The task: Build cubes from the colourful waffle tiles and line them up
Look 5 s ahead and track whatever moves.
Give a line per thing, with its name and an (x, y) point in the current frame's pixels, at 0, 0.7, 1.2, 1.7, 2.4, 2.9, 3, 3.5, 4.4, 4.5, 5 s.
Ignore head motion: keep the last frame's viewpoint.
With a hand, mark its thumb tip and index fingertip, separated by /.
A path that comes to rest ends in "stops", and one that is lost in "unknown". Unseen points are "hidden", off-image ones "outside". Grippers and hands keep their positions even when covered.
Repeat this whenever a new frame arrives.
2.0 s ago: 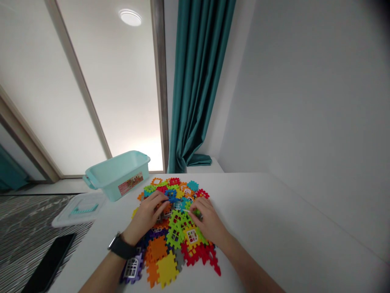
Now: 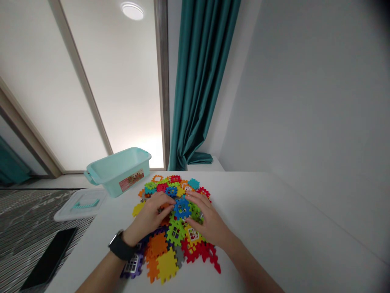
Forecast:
blue waffle window tile: (182, 208) (221, 199) (222, 198) stops
red waffle window tile: (205, 202) (205, 202) (205, 202) (205, 202) (205, 202) (206, 200) (207, 199) (197, 195) (185, 206) (186, 207) (187, 212)
left hand: (173, 206)/(176, 208) (173, 207)/(177, 207) (173, 207)/(177, 207) (173, 207)/(176, 208) (172, 206)/(175, 208) (172, 206)/(175, 207) (172, 206)/(175, 207) (175, 205)/(175, 207) (177, 206)/(176, 216) (178, 207)/(175, 218) (182, 225)/(185, 202)
right hand: (188, 219)/(183, 201) (219, 201)/(220, 199) (219, 203)/(219, 198) (197, 201)/(194, 202) (210, 196)/(207, 195) (208, 202)/(204, 195) (208, 200)/(203, 195) (204, 195)/(200, 189) (192, 205)/(195, 214) (192, 204)/(196, 214) (192, 205)/(197, 216)

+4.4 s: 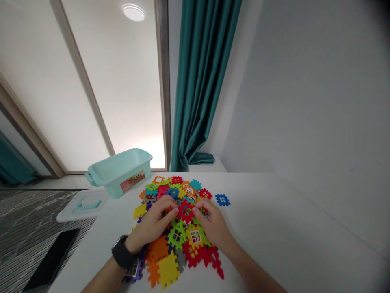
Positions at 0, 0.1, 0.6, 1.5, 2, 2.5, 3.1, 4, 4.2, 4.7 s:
red waffle window tile: (186, 212) (187, 213) (187, 217) (183, 210) (187, 209) (185, 206) (185, 205) (187, 206) (187, 209) (177, 201)
left hand: (179, 208)/(177, 219) (180, 210)/(177, 221) (183, 228)/(186, 204) (179, 221)/(182, 201) (178, 213)/(181, 203) (180, 217)/(180, 201) (180, 216)/(180, 200) (177, 205)/(177, 211) (179, 209)/(179, 209) (171, 209)/(172, 197)
right hand: (194, 208)/(197, 216) (194, 207)/(198, 216) (194, 208)/(199, 219) (197, 215)/(187, 210) (193, 210)/(191, 206) (193, 215)/(188, 200) (195, 213)/(189, 208) (197, 206)/(196, 211) (198, 211)/(193, 213) (201, 208)/(197, 205)

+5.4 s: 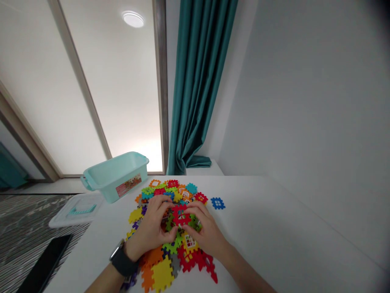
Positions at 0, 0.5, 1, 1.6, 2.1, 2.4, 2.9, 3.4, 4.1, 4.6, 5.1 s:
red waffle window tile: (181, 215) (199, 196) (211, 186) (209, 186) (207, 181) stops
left hand: (172, 226)/(175, 211) (159, 200)/(161, 200) (151, 202)/(155, 198) (164, 200)/(169, 194) (186, 200)/(191, 191) (184, 201)/(190, 193) (183, 199)/(189, 191) (183, 199)/(189, 191) (178, 195)/(183, 190) (163, 204)/(167, 199) (168, 220)/(173, 213)
right hand: (185, 225)/(183, 216) (204, 203)/(200, 198) (213, 190)/(211, 187) (212, 190)/(209, 186) (210, 187)/(205, 184) (211, 185)/(206, 182) (210, 187)/(206, 184) (210, 187)/(205, 183) (212, 186)/(206, 185) (194, 197)/(190, 198) (195, 210)/(189, 208)

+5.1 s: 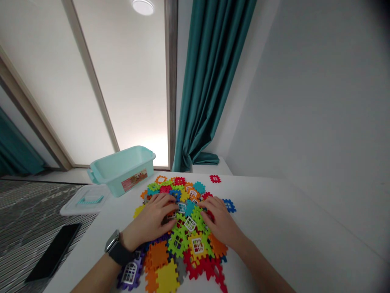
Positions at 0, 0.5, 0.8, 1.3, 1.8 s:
lime green waffle window tile: (180, 224) (180, 224) (179, 216) (185, 219) (189, 218)
left hand: (175, 220)/(180, 213) (176, 224)/(178, 218) (177, 214)/(176, 213) (181, 213)/(180, 211) (184, 227)/(186, 208)
right hand: (203, 212)/(197, 209) (200, 217)/(194, 212) (199, 216)/(193, 210) (193, 220)/(192, 222) (197, 212)/(197, 220)

